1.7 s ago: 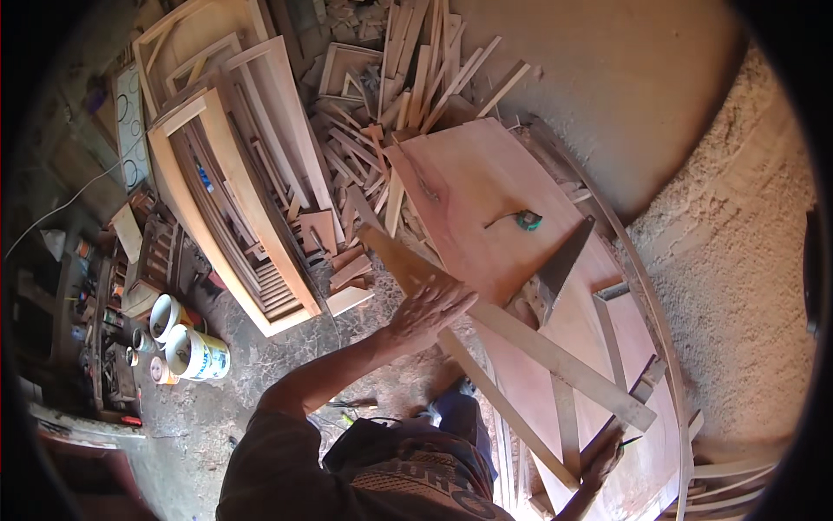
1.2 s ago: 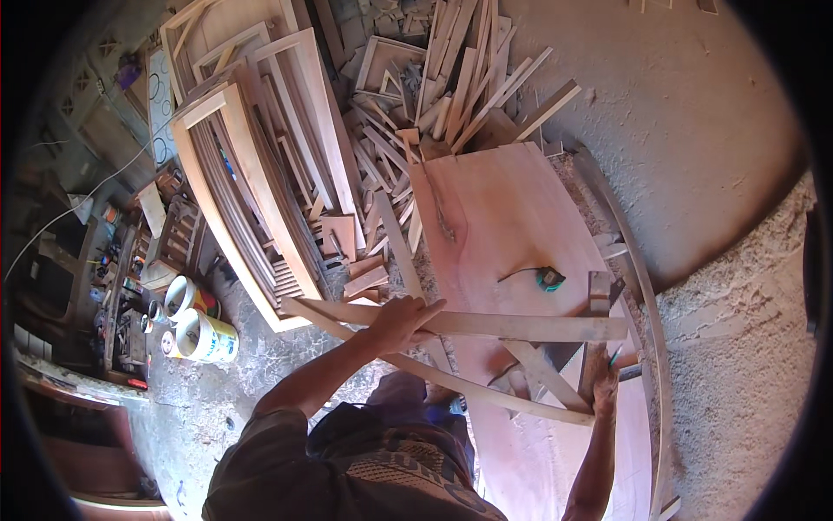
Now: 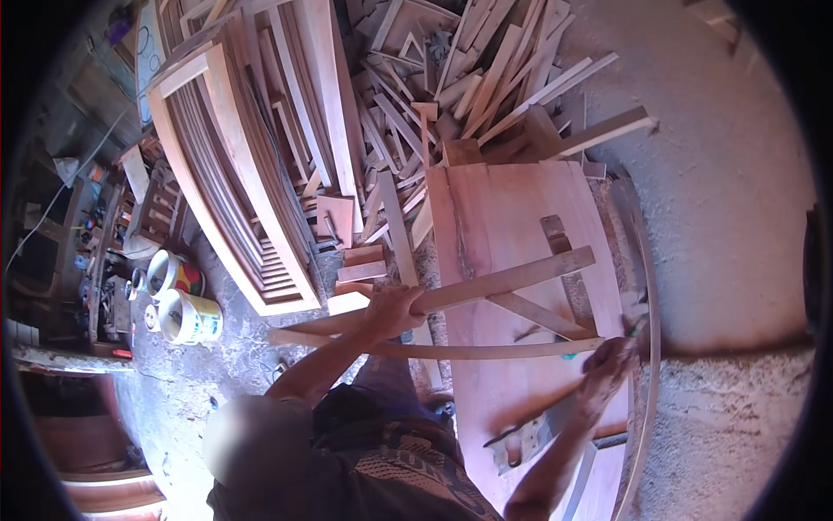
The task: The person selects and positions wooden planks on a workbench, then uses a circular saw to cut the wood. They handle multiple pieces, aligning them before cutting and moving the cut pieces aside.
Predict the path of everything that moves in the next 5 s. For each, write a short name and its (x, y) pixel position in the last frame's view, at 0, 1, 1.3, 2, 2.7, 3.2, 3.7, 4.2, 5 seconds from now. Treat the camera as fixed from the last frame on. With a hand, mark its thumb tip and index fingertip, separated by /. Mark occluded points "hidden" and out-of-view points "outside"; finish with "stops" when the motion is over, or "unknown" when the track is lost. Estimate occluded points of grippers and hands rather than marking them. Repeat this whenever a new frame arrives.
triangular wooden frame template: (475, 302) (459, 246) (486, 238) (511, 291) (515, 292) (515, 292) (515, 292) (513, 288) (532, 257)
green pencil: (636, 328) (497, 241) (556, 298) (454, 226) (452, 228) (452, 227) (450, 226) (474, 218) (631, 286)
left hand: (425, 315)/(423, 293) (419, 268)/(422, 249) (447, 261)/(450, 240) (499, 316)/(501, 300) (504, 328)/(508, 312) (503, 326)/(507, 309) (502, 327)/(507, 309) (497, 316)/(502, 297) (512, 258)/(510, 233)
right hand: (627, 335)/(622, 318) (505, 241)/(504, 239) (560, 275)/(563, 272) (458, 221)/(454, 222) (451, 223)/(450, 225) (451, 222)/(449, 225) (451, 222)/(449, 225) (478, 212)/(476, 215) (617, 281)/(636, 282)

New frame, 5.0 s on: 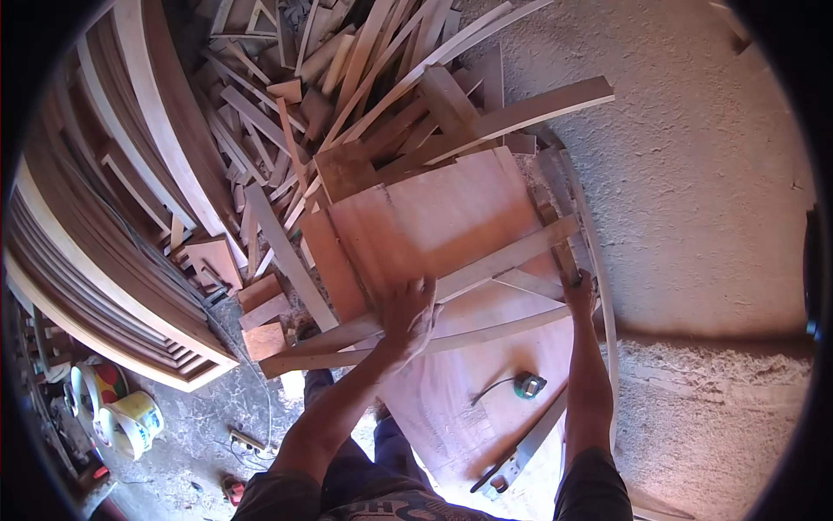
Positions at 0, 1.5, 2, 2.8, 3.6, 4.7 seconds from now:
triangular wooden frame template: (462, 289) (452, 290) (460, 287) (451, 300) (421, 315) (421, 315)
green pencil: (577, 277) hidden hidden hidden (346, 293) (350, 296)
left hand: (440, 306)/(432, 277) (445, 302)/(431, 275) (437, 302)/(430, 276) (427, 313)/(430, 284) (395, 425)/(403, 415) (374, 422)/(392, 411)
right hand: (561, 276)/(581, 270) (564, 265)/(579, 262) (563, 319)/(563, 311) (510, 375)/(536, 360) (353, 292)/(349, 287) (355, 295)/(351, 290)

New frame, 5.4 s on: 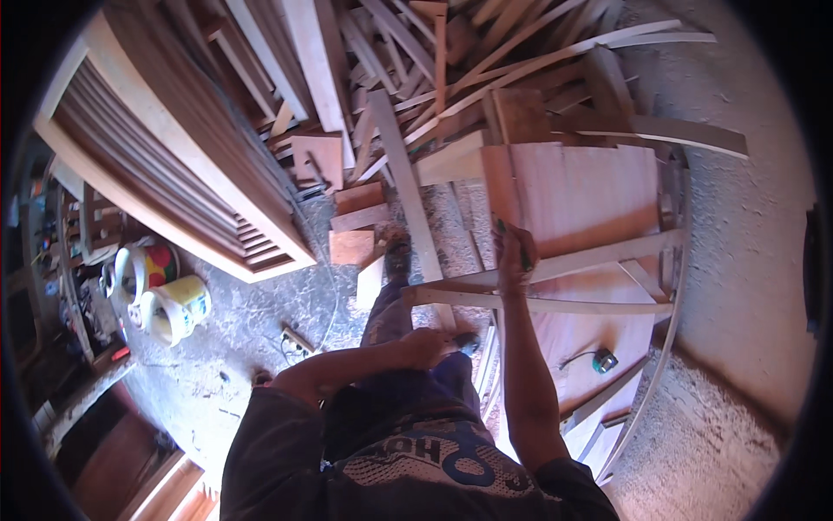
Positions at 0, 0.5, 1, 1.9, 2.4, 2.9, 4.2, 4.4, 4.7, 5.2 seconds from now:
triangular wooden frame template: (557, 274) (557, 274) (557, 274) (563, 253) (579, 250) (540, 234) (541, 231) (541, 234) (546, 258) (544, 256)
left hand: (447, 357)/(452, 351) (445, 354)/(447, 350) (451, 354)/(457, 346) (564, 305)/(579, 284) (582, 258)/(598, 237) (599, 230)/(603, 210) (602, 221)/(600, 207) (602, 229)/(601, 215) (602, 248)/(602, 234) (600, 248)/(601, 232)
right hand: (509, 231)/(505, 226) (508, 228)/(502, 222) (509, 228)/(504, 223) (655, 291)/(668, 291) (660, 269)/(667, 272) (657, 252)/(663, 253) (662, 239)/(665, 248) (662, 245)/(664, 254) (660, 262)/(664, 267) (659, 259)/(662, 268)

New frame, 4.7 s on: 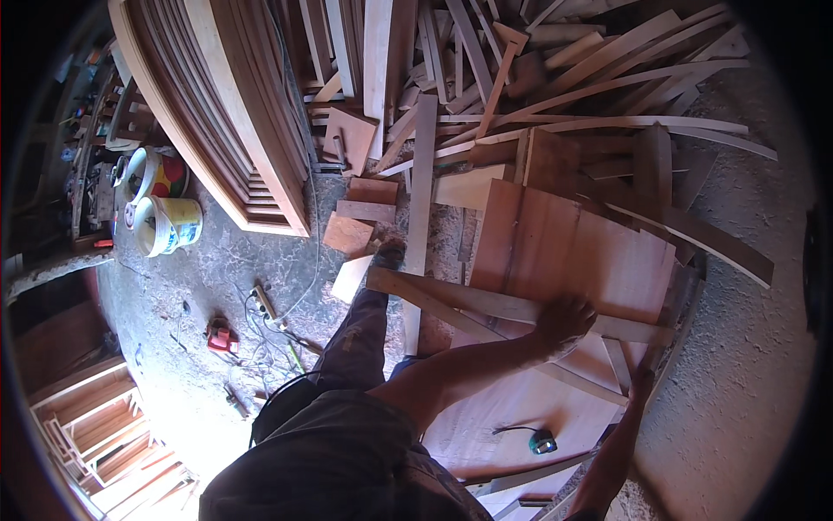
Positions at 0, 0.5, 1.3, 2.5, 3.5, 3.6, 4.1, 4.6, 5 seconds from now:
angled pale wood block: (350, 279) (350, 279) (350, 279) (350, 279) (350, 279) (350, 279) (350, 279) (350, 262) (279, 313)
left hand: (584, 328)/(591, 314) (583, 326)/(590, 311) outside (335, 361)/(335, 361) (321, 363)/(324, 364) (325, 360)/(328, 361) (343, 289)/(326, 267) (350, 285)/(334, 254) (285, 325)/(264, 287)
right hand: (640, 363)/(643, 369) (640, 359)/(640, 369) (542, 363)/(557, 351) (404, 378)/(409, 369) (394, 368)/(397, 374) (385, 377)/(390, 379) (377, 380)/(381, 379) (380, 369)/(384, 371) (338, 374)/(341, 374)

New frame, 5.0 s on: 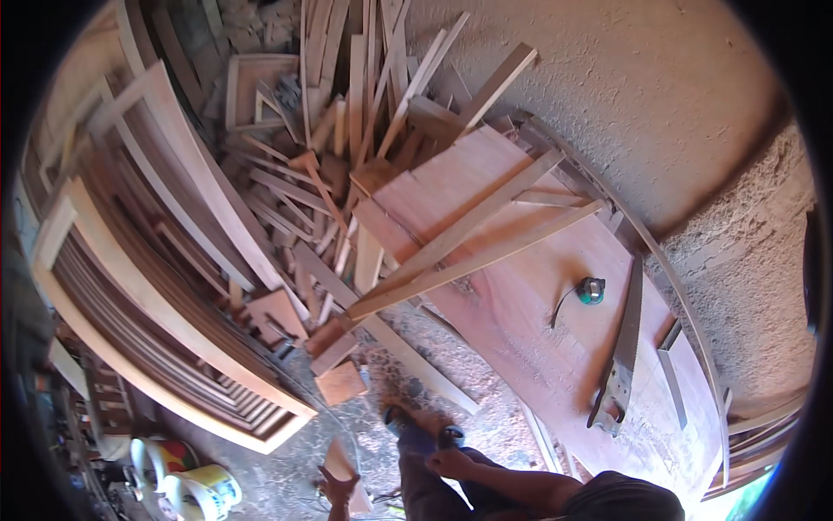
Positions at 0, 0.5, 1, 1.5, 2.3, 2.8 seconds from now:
triangular wooden frame template: (482, 232) (492, 216) (531, 238) (618, 293) (632, 305) (632, 305)
angled pale wood block: (344, 472) (323, 471) (278, 382) (322, 207) (437, 198) (429, 236)
green pencil: hidden hidden (520, 314) (630, 387) hidden hidden
left hand: (360, 478)/(316, 467) (350, 466)/(308, 451) (304, 405)/(267, 389) (353, 231)/(320, 215) (455, 219)/(406, 171) (445, 246)/(399, 197)
right hand: (431, 461)/(434, 460) (404, 278)/(399, 288) (509, 312)/(504, 309) (615, 383)/(607, 376) (643, 436)/(642, 443) (523, 199)/(524, 202)

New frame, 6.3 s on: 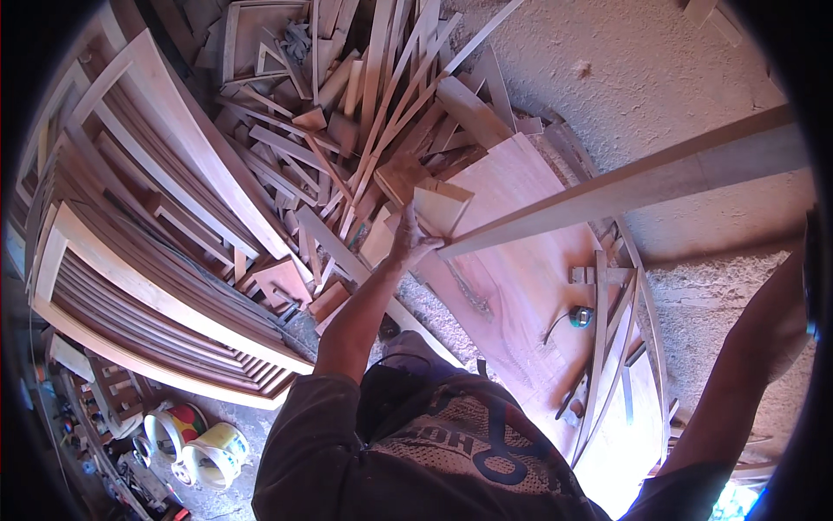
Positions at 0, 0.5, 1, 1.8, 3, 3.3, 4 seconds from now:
angled pale wood block: (439, 211) (464, 209) (455, 210) (432, 218) (431, 216) (437, 220) (440, 219)
long wooden plank: hidden hidden (611, 150) (556, 165) (512, 185) (511, 189) (532, 194)
left hand: (448, 241)/(418, 197) (454, 236)/(439, 196) (430, 210)/(431, 185) (389, 193)/(388, 186) (402, 225)/(408, 214) stops

